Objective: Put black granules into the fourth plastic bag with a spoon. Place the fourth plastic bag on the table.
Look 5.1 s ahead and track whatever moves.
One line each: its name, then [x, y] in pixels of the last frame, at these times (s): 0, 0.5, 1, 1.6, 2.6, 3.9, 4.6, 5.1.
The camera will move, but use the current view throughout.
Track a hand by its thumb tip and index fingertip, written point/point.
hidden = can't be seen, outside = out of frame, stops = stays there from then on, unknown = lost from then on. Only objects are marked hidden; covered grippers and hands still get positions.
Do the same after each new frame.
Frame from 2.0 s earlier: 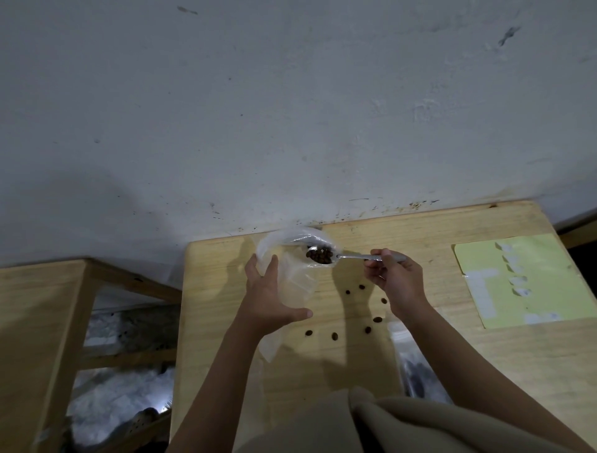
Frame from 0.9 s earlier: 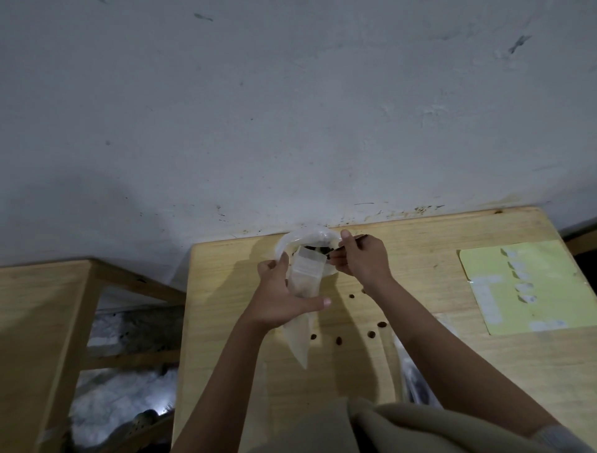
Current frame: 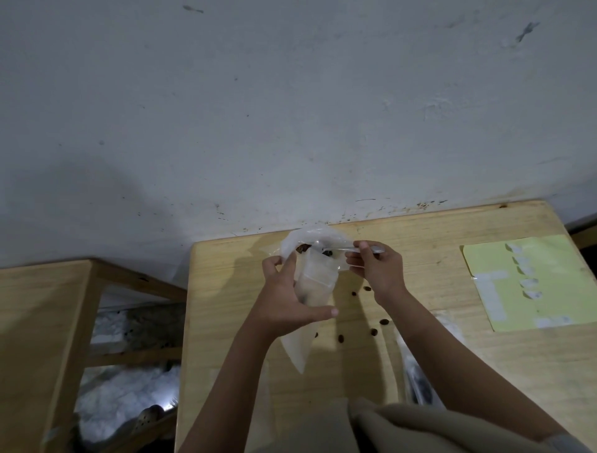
metal spoon: [343, 249] [350, 255] [355, 256] [367, 268] [370, 269] [338, 269] stops
translucent zip bag (fourth): [306, 304] [302, 309] [297, 311] [299, 308] [300, 312] [297, 311] [375, 348] [418, 358]
clear granule supply bag with rolled rim: [317, 245] [320, 254] [318, 257] [320, 263] [315, 259] [304, 255] stops
left hand: [337, 309]/[294, 247] [330, 327]/[291, 256] [326, 327]/[285, 253] [323, 329]/[286, 255] [330, 321]/[280, 265] [330, 322]/[269, 268] [350, 332]/[352, 347] [418, 339]/[416, 342]
right hand: [362, 243]/[355, 246] [376, 249]/[366, 252] [383, 250]/[374, 252] [396, 260]/[385, 266] [392, 269]/[383, 269] [361, 267]/[356, 264] [409, 336]/[417, 346] [462, 331]/[466, 345]

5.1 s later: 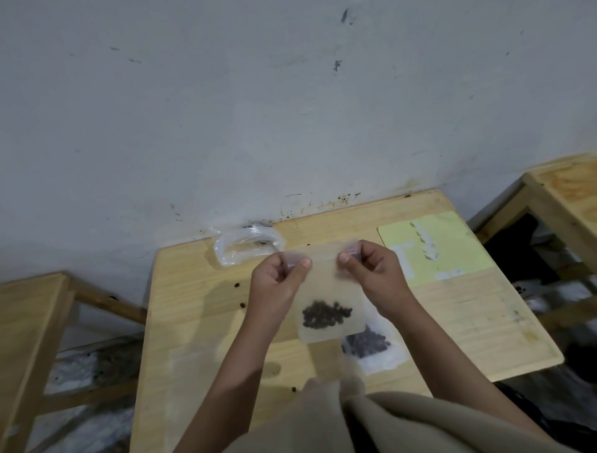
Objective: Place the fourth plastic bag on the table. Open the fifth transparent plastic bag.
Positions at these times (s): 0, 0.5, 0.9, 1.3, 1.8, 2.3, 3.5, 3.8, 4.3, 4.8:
translucent zip bag (fourth): [326, 293] [343, 279] [361, 277] [372, 299] [364, 322] [362, 318] stops
translucent zip bag (fifth): [188, 392] [188, 392] [188, 392] [188, 392] [188, 392] [188, 392] [215, 368] [228, 351] [261, 302] [266, 299]
left hand: [307, 261]/[306, 264] [335, 254]/[337, 253] [355, 255]/[355, 252] [352, 267]/[352, 273] [346, 297]/[326, 282] [251, 328]/[234, 317] [193, 349]/[196, 330] [209, 321]/[214, 302] [256, 280]/[247, 282] [262, 274]/[253, 270]
right hand: [339, 255]/[339, 261] [347, 253]/[350, 254] [363, 254]/[363, 254] [378, 255]/[374, 262] [377, 287]/[380, 285] [319, 299]/[317, 293] [231, 334]/[230, 337] [245, 323]/[248, 330] [256, 298]/[268, 302] [268, 284]/[271, 287]

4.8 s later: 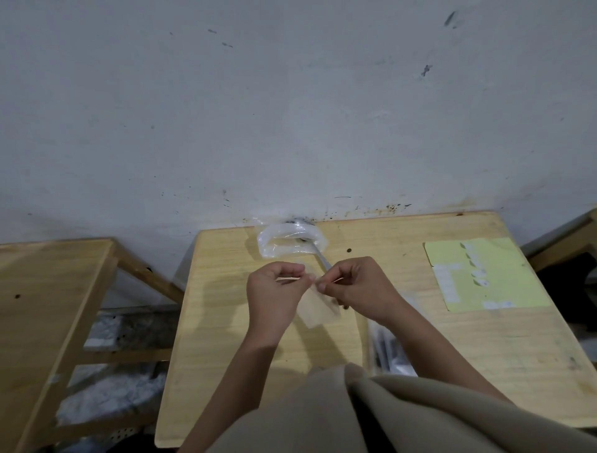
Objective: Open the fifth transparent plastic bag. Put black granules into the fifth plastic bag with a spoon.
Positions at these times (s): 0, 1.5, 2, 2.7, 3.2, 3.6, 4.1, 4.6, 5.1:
metal spoon: [318, 254] [318, 254] [318, 254] [318, 254] [318, 254] [320, 257] [318, 231] [328, 238] [333, 243]
translucent zip bag (fifth): [313, 301] [304, 285] [309, 291] [314, 289] [296, 285] [271, 284] [269, 277] [280, 283] [285, 274]
clear granule supply bag with rolled rim: [293, 239] [293, 239] [293, 239] [293, 239] [293, 239] [293, 239] [293, 230] [304, 238] [306, 232]
left hand: [313, 274]/[306, 270] [319, 313]/[273, 260] [312, 325]/[283, 276] [290, 313]/[282, 274] [332, 300]/[289, 251] [301, 286]/[268, 245] [300, 256]/[273, 231] [319, 263]/[285, 233] [319, 258]/[290, 225]
right hand: [318, 286]/[321, 289] [324, 269]/[323, 265] [319, 284]/[327, 265] [345, 278]/[331, 254] [319, 264]/[319, 261] [329, 273]/[334, 270] [328, 225]/[330, 225] [343, 220]/[338, 230] [347, 234]/[344, 236]

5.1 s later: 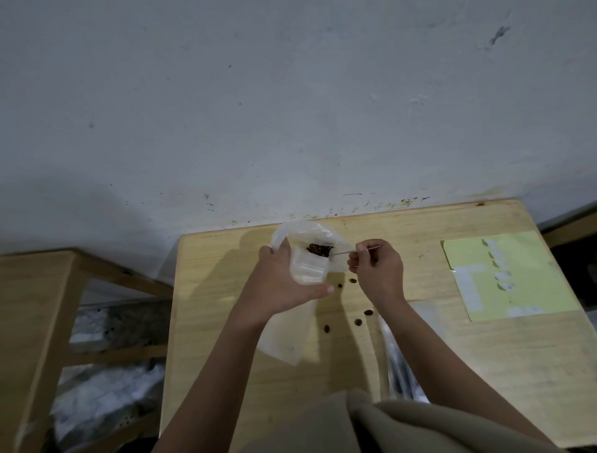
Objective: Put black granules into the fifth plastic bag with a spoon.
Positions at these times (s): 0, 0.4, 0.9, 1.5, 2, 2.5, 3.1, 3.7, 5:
metal spoon: [343, 252] [345, 249] [343, 248] [360, 256] [358, 250] [350, 238] [358, 247] [359, 240] [343, 224]
translucent zip bag (fifth): [294, 310] [303, 313] [293, 308] [279, 297] [294, 307] [305, 309] [303, 309] [282, 289] [289, 287]
clear granule supply bag with rolled rim: [312, 244] [318, 240] [311, 242] [311, 246] [311, 241] [321, 237] [321, 238] [307, 232] [313, 227]
left hand: [334, 286]/[293, 237] [346, 295]/[311, 243] [332, 292]/[292, 238] [317, 303]/[287, 239] [331, 289]/[292, 250] [347, 286]/[307, 251] [346, 288]/[303, 246] [320, 283]/[283, 221] [324, 276]/[284, 226]
right hand: [362, 245]/[358, 248] [363, 254]/[358, 249] [368, 248]/[360, 247] [389, 252]/[380, 251] [372, 253]/[369, 245] [364, 243]/[358, 238] [377, 252]/[372, 249] [383, 240]/[375, 240] [358, 236]/[351, 228]

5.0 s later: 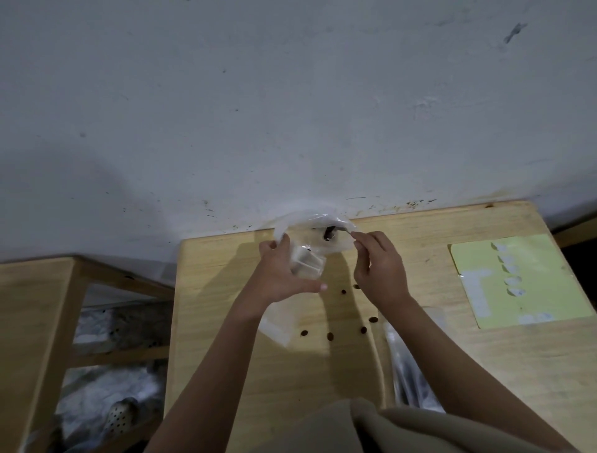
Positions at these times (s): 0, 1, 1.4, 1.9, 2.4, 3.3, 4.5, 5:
metal spoon: [346, 231] [363, 223] [365, 236] [363, 235] [370, 238] [371, 246] [379, 217] [360, 248]
translucent zip bag (fifth): [291, 295] [306, 280] [310, 287] [310, 288] [309, 285] [295, 294] [297, 306] [298, 289]
clear granule supply bag with rolled rim: [315, 232] [322, 221] [327, 234] [328, 226] [326, 226] [323, 238] [333, 233] [325, 244]
left hand: [326, 284]/[285, 232] [344, 265]/[305, 226] [349, 277]/[318, 239] [349, 264]/[309, 228] [347, 267]/[304, 225] [330, 297]/[293, 235] [344, 291]/[311, 257] [334, 263]/[294, 229]
right hand: [362, 242]/[355, 233] [385, 202]/[383, 218] [376, 213]/[374, 227] [379, 238]/[375, 236] [389, 240]/[383, 239] [400, 241]/[392, 242] [395, 202]/[395, 212] [364, 235]/[371, 243]

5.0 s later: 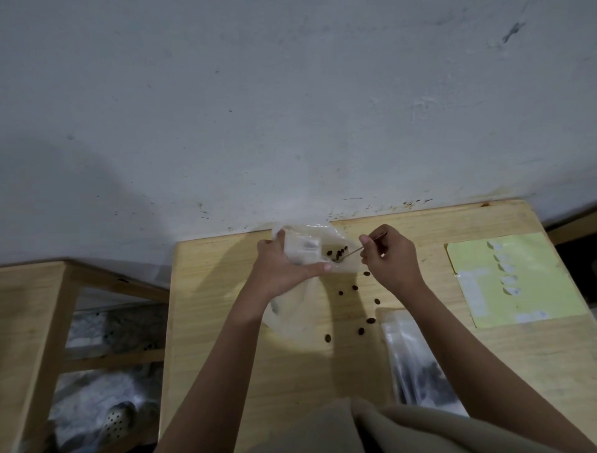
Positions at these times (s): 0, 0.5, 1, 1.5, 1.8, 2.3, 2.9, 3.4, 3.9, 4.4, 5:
metal spoon: [357, 249] [371, 226] [357, 236] [366, 232] [367, 237] [370, 253] [377, 249] [372, 247] [373, 240] [359, 235] [350, 235]
translucent zip bag (fifth): [295, 291] [292, 304] [298, 299] [317, 293] [320, 293] [315, 295] [299, 284] [298, 286] [301, 290] [304, 291] [310, 273]
clear granule supply bag with rolled rim: [322, 246] [325, 235] [323, 235] [333, 227] [336, 230] [334, 234] [325, 235] [323, 237] [323, 234] [330, 231] [333, 227]
left hand: [332, 265]/[290, 230] [329, 295]/[308, 264] [336, 284]/[310, 251] [357, 280]/[326, 244] [362, 282]/[331, 247] [354, 284]/[327, 250] [335, 290]/[306, 242] [334, 290]/[305, 238] [337, 285]/[308, 240] [344, 281]/[312, 239] [350, 282]/[323, 237]
right hand: [361, 236]/[369, 244] [393, 213]/[389, 223] [364, 229]/[365, 231] [378, 234]/[374, 232] [380, 240]/[375, 237] [395, 254]/[385, 253] [409, 248]/[400, 249] [404, 243]/[395, 243] [396, 235]/[385, 234] [371, 243]/[362, 237] [368, 240]/[357, 235]

